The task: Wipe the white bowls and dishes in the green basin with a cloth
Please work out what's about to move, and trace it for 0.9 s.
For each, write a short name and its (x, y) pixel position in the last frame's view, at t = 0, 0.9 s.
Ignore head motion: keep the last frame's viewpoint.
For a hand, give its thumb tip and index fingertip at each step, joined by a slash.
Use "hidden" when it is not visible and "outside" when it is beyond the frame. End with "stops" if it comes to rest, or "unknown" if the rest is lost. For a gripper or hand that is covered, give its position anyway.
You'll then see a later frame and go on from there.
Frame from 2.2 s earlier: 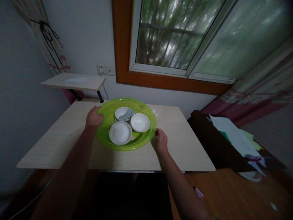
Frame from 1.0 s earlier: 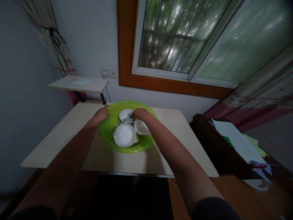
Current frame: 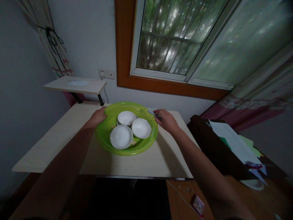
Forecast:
gray-blue cloth: (153, 113) (147, 113)
right hand: (155, 117)/(154, 116) (146, 120)/(145, 121)

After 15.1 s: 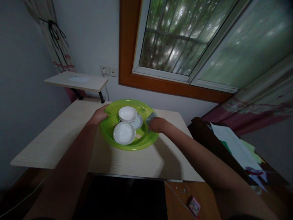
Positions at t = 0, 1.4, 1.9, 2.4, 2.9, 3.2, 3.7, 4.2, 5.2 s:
gray-blue cloth: (151, 118) (130, 145) (144, 141) (150, 114) (150, 112) (154, 122) (154, 117) (150, 111) (147, 113)
right hand: (149, 128)/(152, 129) (131, 154)/(131, 152) (138, 135)/(144, 144) (146, 124)/(146, 123) (149, 120)/(148, 119) (154, 125)/(153, 125) (153, 121)/(154, 118) (148, 114)/(150, 112) unknown

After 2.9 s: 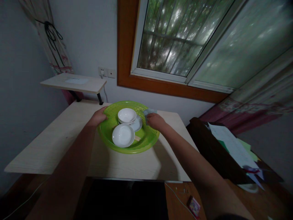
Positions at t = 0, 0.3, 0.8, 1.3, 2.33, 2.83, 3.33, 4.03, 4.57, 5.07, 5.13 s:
gray-blue cloth: (149, 113) (153, 123) (153, 118) (149, 112) (146, 114) (144, 114) (151, 118) (148, 114) (145, 113) (152, 137) (151, 138)
right hand: (148, 121)/(147, 121) (154, 126)/(152, 126) (152, 122)/(154, 119) (147, 115)/(149, 113) unknown

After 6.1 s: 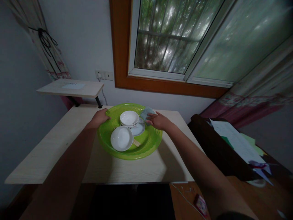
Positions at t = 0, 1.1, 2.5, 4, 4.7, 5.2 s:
gray-blue cloth: (147, 115) (148, 117) (146, 116) (146, 112) (152, 117) (155, 127)
right hand: (147, 122)/(147, 123) (147, 125)/(149, 127) (147, 126)/(145, 125) (147, 115)/(147, 114) (153, 117)/(153, 114) (156, 127)/(158, 125)

